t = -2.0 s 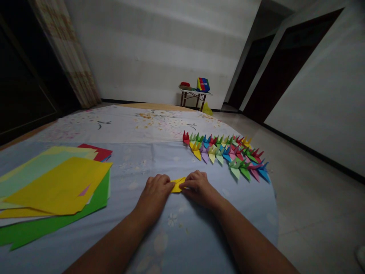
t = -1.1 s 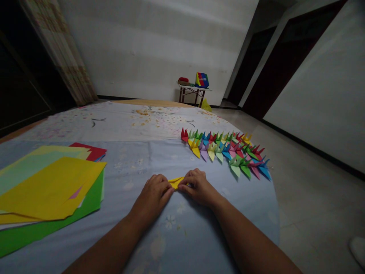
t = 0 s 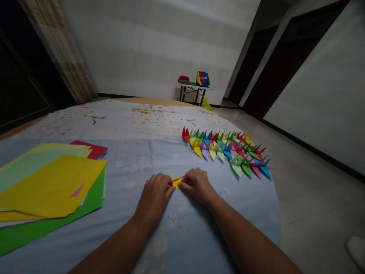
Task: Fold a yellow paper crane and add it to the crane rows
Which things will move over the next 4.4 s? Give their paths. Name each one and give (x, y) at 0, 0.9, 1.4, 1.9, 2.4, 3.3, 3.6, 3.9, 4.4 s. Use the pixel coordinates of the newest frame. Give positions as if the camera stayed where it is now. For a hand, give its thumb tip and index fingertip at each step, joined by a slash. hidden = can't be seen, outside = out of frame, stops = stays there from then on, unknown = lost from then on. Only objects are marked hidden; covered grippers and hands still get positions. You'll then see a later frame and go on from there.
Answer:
yellow folded paper crane: (177, 183) (178, 183) (179, 182) (180, 182) (178, 182) (178, 184) (172, 169) (173, 173) (170, 174)
left hand: (173, 188)/(173, 189) (172, 196)/(178, 191) (172, 197)/(179, 191) (171, 196)/(177, 189) (181, 201)/(179, 193) (172, 186)/(171, 185) (170, 174)/(166, 177) (175, 177)/(171, 179) (169, 173)/(169, 181)
right hand: (180, 185)/(183, 185) (184, 185)/(187, 179) (184, 183)/(187, 176) (187, 181)/(189, 177) (187, 181)/(189, 176) (188, 176)/(188, 171) (187, 174)/(186, 170) (177, 173)/(179, 175) (174, 171)/(175, 170)

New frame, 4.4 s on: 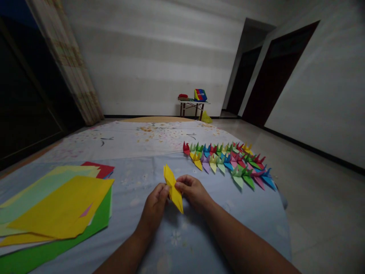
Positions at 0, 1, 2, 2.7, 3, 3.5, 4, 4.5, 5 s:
yellow folded paper crane: (173, 188) (174, 188) (172, 179) (173, 180) (174, 182) (175, 182) (177, 184) (178, 187) (178, 190)
left hand: (171, 187)/(172, 195) (173, 188)/(175, 189) (173, 188)/(176, 193) (173, 190)/(176, 191) (175, 191)/(176, 190) (175, 192)/(178, 191) (174, 191)/(176, 187) (174, 191)/(174, 186) (176, 188)/(171, 184)

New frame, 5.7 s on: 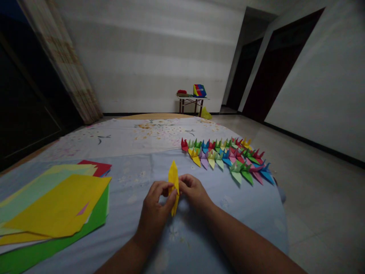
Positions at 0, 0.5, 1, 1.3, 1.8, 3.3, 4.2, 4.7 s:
yellow folded paper crane: (174, 186) (173, 183) (172, 183) (172, 187) (173, 190) (178, 201) stops
left hand: (174, 192)/(174, 188) (174, 194)/(175, 186) (169, 188)/(165, 180) (170, 186)/(162, 177) (170, 186)/(163, 179) (172, 202)/(178, 198) (172, 202)/(179, 190) (171, 203)/(179, 190)
right hand: (176, 181)/(177, 184) (175, 183)/(178, 185) (174, 184)/(178, 185) (174, 185)/(178, 186) (176, 186)/(178, 183) (179, 196)/(174, 190) (180, 189)/(176, 188) (181, 188)/(176, 187)

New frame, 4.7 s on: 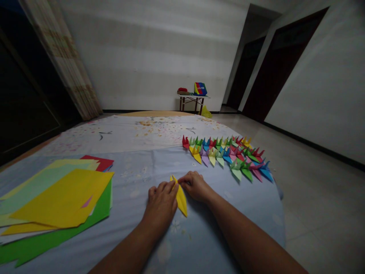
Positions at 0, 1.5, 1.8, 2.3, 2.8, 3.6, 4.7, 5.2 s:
left hand: (173, 197)/(181, 186) (173, 199)/(180, 186) (173, 198)/(180, 187) (174, 201)/(181, 189) (172, 202)/(179, 190) (170, 187)/(174, 179) (170, 193)/(171, 190) (170, 187)/(169, 179)
right hand: (182, 184)/(178, 183) (179, 180)/(173, 174) (186, 183)/(175, 179) (179, 184)/(172, 177) (182, 189)/(174, 186) (179, 196)/(175, 188) (178, 190)/(182, 185) (180, 186)/(181, 186)

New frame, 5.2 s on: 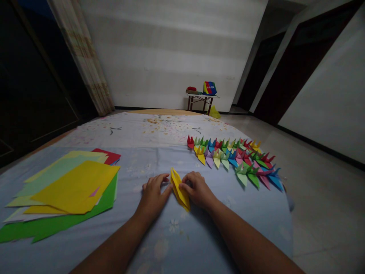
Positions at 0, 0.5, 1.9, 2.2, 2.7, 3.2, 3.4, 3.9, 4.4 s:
left hand: (171, 186)/(171, 177) (176, 180)/(179, 190) (176, 186)/(175, 177) (175, 189)/(176, 178) (175, 192)/(183, 184) (173, 195)/(182, 185) (173, 195)/(182, 184) (173, 194)/(182, 184) (178, 201)/(182, 185)
right hand: (181, 185)/(183, 186) (182, 182)/(185, 183) (179, 188)/(181, 181) (177, 190)/(181, 182) (177, 202)/(185, 190) (181, 210)/(179, 189) (179, 212)/(180, 195) (185, 229)/(181, 211) (186, 236)/(185, 225)

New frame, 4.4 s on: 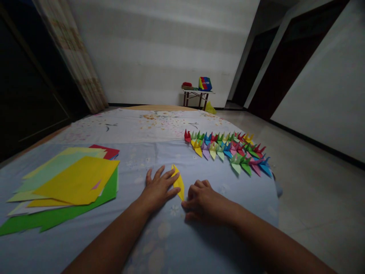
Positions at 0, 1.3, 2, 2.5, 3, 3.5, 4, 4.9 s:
yellow folded paper crane: (179, 183) (176, 183) (178, 180) (174, 175) (174, 178) (175, 180) (175, 181) (181, 180)
left hand: (177, 190)/(180, 176) (172, 179)/(172, 178) (174, 176)/(170, 167) (172, 170)/(166, 164) (173, 171)/(174, 166) (175, 172)/(177, 170) (175, 172)/(177, 170) (178, 175)/(183, 171)
right hand: (185, 218)/(183, 209) (180, 176)/(177, 171) (179, 176)/(177, 164) (182, 175)/(180, 170) (180, 182)/(173, 176) (180, 180)/(175, 178) (179, 181)/(175, 178) (182, 172)/(183, 174)

